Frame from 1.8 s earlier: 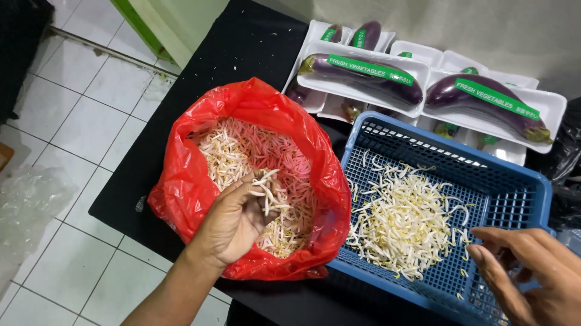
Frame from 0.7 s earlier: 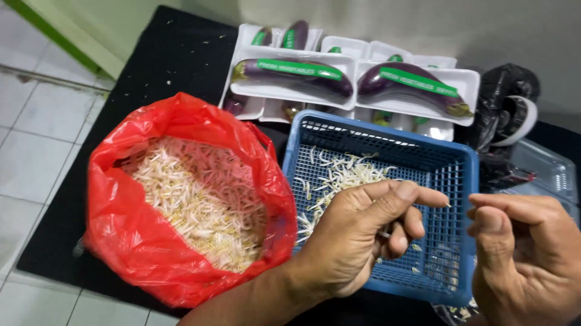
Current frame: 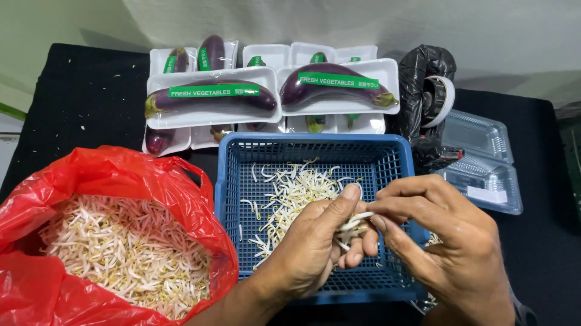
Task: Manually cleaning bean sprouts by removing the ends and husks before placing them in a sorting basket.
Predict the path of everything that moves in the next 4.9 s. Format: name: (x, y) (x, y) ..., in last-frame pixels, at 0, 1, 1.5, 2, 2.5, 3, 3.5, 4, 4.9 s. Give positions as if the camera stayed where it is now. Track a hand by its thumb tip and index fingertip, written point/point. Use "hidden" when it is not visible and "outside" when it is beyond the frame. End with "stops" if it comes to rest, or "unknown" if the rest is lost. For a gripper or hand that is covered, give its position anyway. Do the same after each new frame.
small handful of bean sprouts: (348, 230) (336, 214) (339, 218) (346, 225) (343, 224) (344, 216) (337, 221) (343, 226) (353, 237)
single bean sprout: (362, 216) (370, 204) hidden hidden hidden hidden hidden hidden hidden
single bean sprout: hidden hidden hidden hidden (353, 237) (381, 210) (369, 206) (376, 211) hidden
left hand: (354, 186)/(381, 228) (377, 207)/(377, 207) (316, 176)/(369, 192) (306, 177)/(384, 181) (311, 180)/(380, 183) (375, 222)/(379, 198) (375, 211)/(375, 207) (382, 218)/(378, 214) (308, 186)/(387, 188)
right hand: (374, 218)/(371, 203) (386, 200)/(386, 208) (488, 202)/(472, 213) (459, 256)/(451, 246) (366, 251)/(370, 234) (401, 210)/(402, 221) (386, 216)/(384, 213) (397, 216)/(393, 231) (389, 286)/(390, 264)

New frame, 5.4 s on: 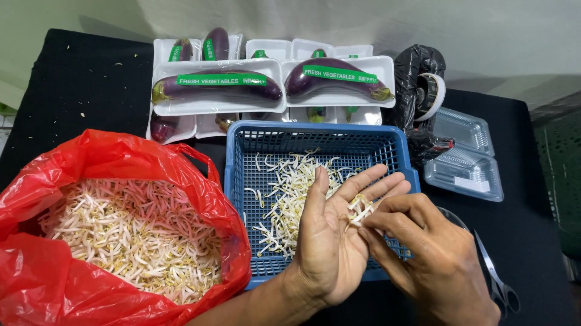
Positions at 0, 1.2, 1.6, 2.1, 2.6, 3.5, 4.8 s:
small handful of bean sprouts: (359, 208) (357, 213) (358, 212) (354, 210) (370, 217) (357, 209) (360, 212)
single bean sprout: (361, 216) (387, 201) (383, 197) hidden hidden hidden hidden
single bean sprout: hidden hidden hidden hidden (365, 232) (398, 196) hidden
left hand: (319, 167)/(387, 168) (398, 207)/(391, 197) (391, 203)/(386, 201) (328, 172)/(377, 184) (321, 174)/(397, 176) (350, 186)/(382, 187) (323, 169)/(396, 178)
right hand: (364, 232)/(368, 223) (402, 206)/(398, 212) (400, 202)/(397, 216) (455, 249)/(475, 291) (372, 247)/(372, 233) (400, 204)/(403, 175) (455, 246)/(460, 267)

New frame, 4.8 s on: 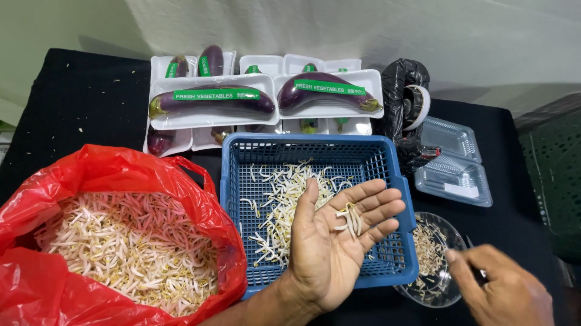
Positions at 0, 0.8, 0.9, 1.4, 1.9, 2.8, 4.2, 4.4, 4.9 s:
single bean sprout: hidden (343, 219) (345, 216) (374, 205) (373, 203) hidden hidden hidden hidden
single bean sprout: hidden hidden hidden hidden hidden (367, 225) (388, 211) (395, 223) (384, 215)
left hand: (313, 178)/(383, 186) (305, 188)/(359, 170) (308, 187)/(358, 171) (375, 209)/(377, 207) (385, 213)/(381, 211) (327, 187)/(381, 181) (385, 216)/(385, 221) (389, 225)/(388, 233) (390, 217)/(384, 220)
right hand: (446, 252)/(451, 272) (346, 230)/(354, 232) (351, 227)/(355, 233) (389, 214)/(389, 226) (389, 207)/(393, 220) (435, 257)/(433, 250) (409, 219)/(410, 188) (402, 230)/(398, 218) (403, 217)/(402, 220)

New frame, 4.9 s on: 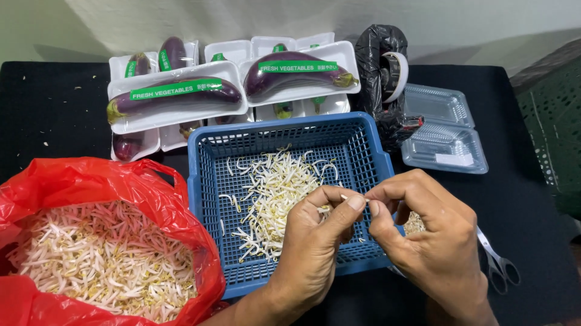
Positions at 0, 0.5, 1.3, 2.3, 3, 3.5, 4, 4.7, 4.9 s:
small handful of bean sprouts: (324, 210) (333, 222) (326, 216) (320, 213) (315, 213) (321, 214) (329, 216) (342, 230) (343, 228)
single bean sprout: hidden hidden (334, 214) (349, 195) (353, 194) (348, 194) hidden hidden hidden
single bean sprout: hidden hidden hidden hidden hidden hidden (332, 212) (347, 221) (350, 216)
left hand: (361, 200)/(357, 204) (326, 180)/(353, 208) (276, 178)/(355, 162) (359, 201)/(356, 191) (349, 194)/(350, 190) (351, 195)/(349, 194) (286, 174)/(367, 169) (309, 184)/(384, 183) (309, 184)/(381, 184)
right hand: (372, 199)/(371, 202) (397, 196)/(396, 210) (350, 234)/(359, 233) (354, 198)/(361, 206) (368, 199)/(353, 199) (361, 199)/(365, 216) (441, 239)/(437, 228) (355, 224)/(356, 216) (367, 220)/(363, 206)

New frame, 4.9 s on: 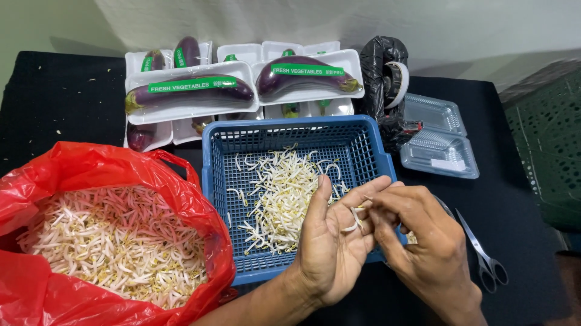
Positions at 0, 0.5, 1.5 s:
single bean sprout: (360, 209) (375, 207) (372, 188)
left hand: (322, 178)/(388, 181) (340, 180)/(386, 183) (365, 193)/(366, 190)
right hand: (377, 213)/(374, 198) (378, 214)/(380, 206) (368, 208)/(363, 206)

